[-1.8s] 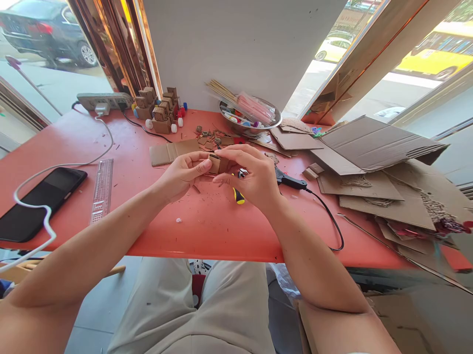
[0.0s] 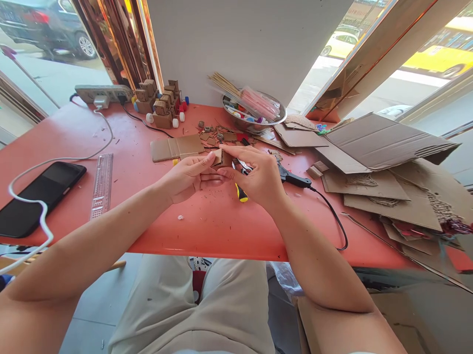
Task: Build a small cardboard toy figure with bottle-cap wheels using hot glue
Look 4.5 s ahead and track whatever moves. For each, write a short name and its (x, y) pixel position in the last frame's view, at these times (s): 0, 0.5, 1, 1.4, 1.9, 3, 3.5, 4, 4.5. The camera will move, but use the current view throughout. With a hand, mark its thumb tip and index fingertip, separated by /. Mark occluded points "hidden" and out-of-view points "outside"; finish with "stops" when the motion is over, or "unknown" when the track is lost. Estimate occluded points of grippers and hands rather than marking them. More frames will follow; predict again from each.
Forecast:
small folded cardboard piece: (222, 158) (220, 159) (217, 159) (218, 158) (219, 157) (217, 160) (213, 157) stops
black hot glue gun: (288, 176) (288, 176) (288, 176) (288, 176) (288, 176) (288, 176) (288, 176) (280, 170) (306, 126)
left hand: (223, 150)/(223, 165) (222, 146)/(223, 165) (217, 150)/(219, 158) (213, 154)/(220, 155) (213, 156)/(220, 154) (212, 153)/(219, 151) (207, 149)/(215, 144) (206, 150)/(213, 144) (203, 145)/(211, 138)
right hand: (213, 168)/(208, 148) (213, 164)/(204, 144) (212, 164)/(203, 147) (213, 163)/(205, 145) (212, 165)/(205, 146) (212, 168)/(205, 150) (262, 143)/(263, 138) (281, 183)/(282, 179) (262, 146)/(267, 151)

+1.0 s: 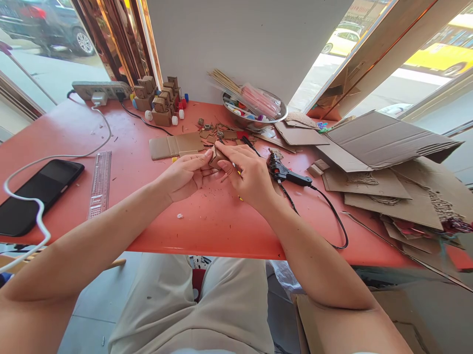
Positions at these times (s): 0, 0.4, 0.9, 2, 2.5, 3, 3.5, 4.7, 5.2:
black hot glue gun: (285, 173) (285, 173) (285, 173) (285, 173) (285, 173) (280, 169) (304, 123) (267, 146) (268, 147)
left hand: (217, 148)/(219, 156) (212, 152)/(220, 152) (213, 153)/(220, 151) (211, 151)/(219, 148) (206, 147)/(214, 141) (205, 147)/(213, 141) (202, 143)/(211, 135) (207, 145)/(213, 141) (206, 144)/(213, 140)
right hand: (212, 161)/(203, 144) (213, 161)/(205, 143) (212, 163)/(205, 144) (211, 166)/(205, 148) (262, 141)/(263, 135) (282, 181)/(283, 178) (263, 143)/(267, 149) (236, 161)/(242, 165) (237, 162)/(249, 170)

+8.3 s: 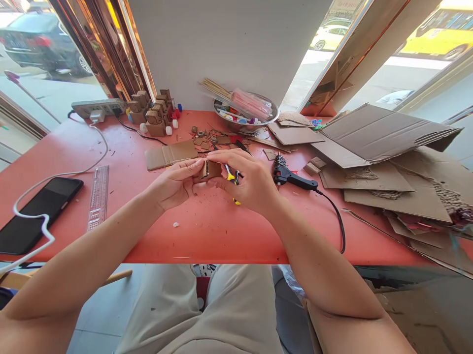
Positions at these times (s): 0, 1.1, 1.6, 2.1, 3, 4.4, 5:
left hand: (209, 162)/(211, 163) (208, 166)/(217, 161) (213, 166)/(216, 164) (218, 168)/(218, 162) (216, 170)/(213, 159) (217, 178)/(209, 161) (215, 161)/(213, 160)
right hand: (203, 180)/(198, 163) (206, 179)/(203, 166) (204, 180)/(203, 168) (206, 181)/(204, 168) (205, 180)/(206, 170) (218, 158)/(213, 181) (202, 176)/(205, 161)

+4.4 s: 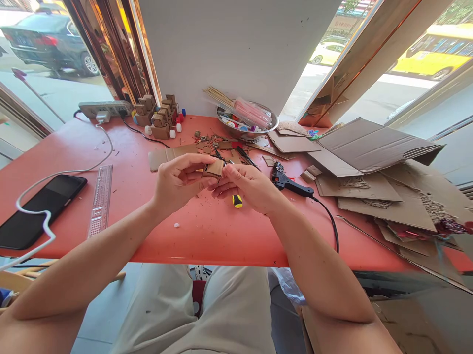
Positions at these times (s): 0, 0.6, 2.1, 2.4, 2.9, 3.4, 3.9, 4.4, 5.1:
small folded cardboard piece: (214, 169) (214, 170) (216, 173) (216, 173) (213, 172) (214, 171) (214, 174) (213, 168) (202, 161)
left hand: (220, 182)/(213, 165) (219, 165)/(216, 164) (221, 169)/(209, 170) (222, 169)/(209, 171) (222, 185)/(208, 170) (224, 186)/(207, 157) (223, 185)/(214, 170) (221, 174)/(206, 161) (212, 159)/(197, 155)
right hand: (223, 163)/(215, 185) (205, 179)/(209, 164) (204, 178)/(205, 167) (201, 180)/(204, 167) (210, 170)/(211, 166) (210, 175)/(213, 167) (209, 175)/(215, 165) (222, 156)/(213, 166) (292, 190)/(286, 186)

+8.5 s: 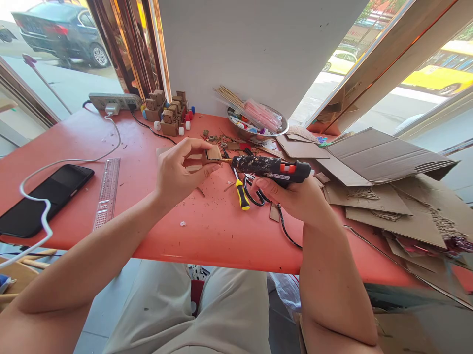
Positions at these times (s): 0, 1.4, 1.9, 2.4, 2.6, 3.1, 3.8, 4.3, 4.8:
small folded cardboard piece: (213, 155) (217, 158) (221, 167) (228, 179) (227, 180) (227, 179) (227, 179) (227, 179) (229, 176)
black hot glue gun: (275, 169) (284, 184) (300, 193) stops
left hand: (220, 162)/(209, 152) (230, 170)/(212, 154) (233, 172)/(217, 159) (237, 181)/(226, 169) (237, 178)/(227, 168) (236, 176)/(229, 168) (238, 176)/(229, 169) (235, 175)/(229, 167) (236, 170)/(224, 179)
right hand: (247, 178)/(257, 191) (282, 192)/(288, 187) (240, 182)/(235, 163) (227, 190)/(218, 172) (226, 190)/(219, 174) (223, 188)/(222, 173) (222, 187)/(222, 173) (224, 188)/(221, 168) (218, 186)/(229, 181)

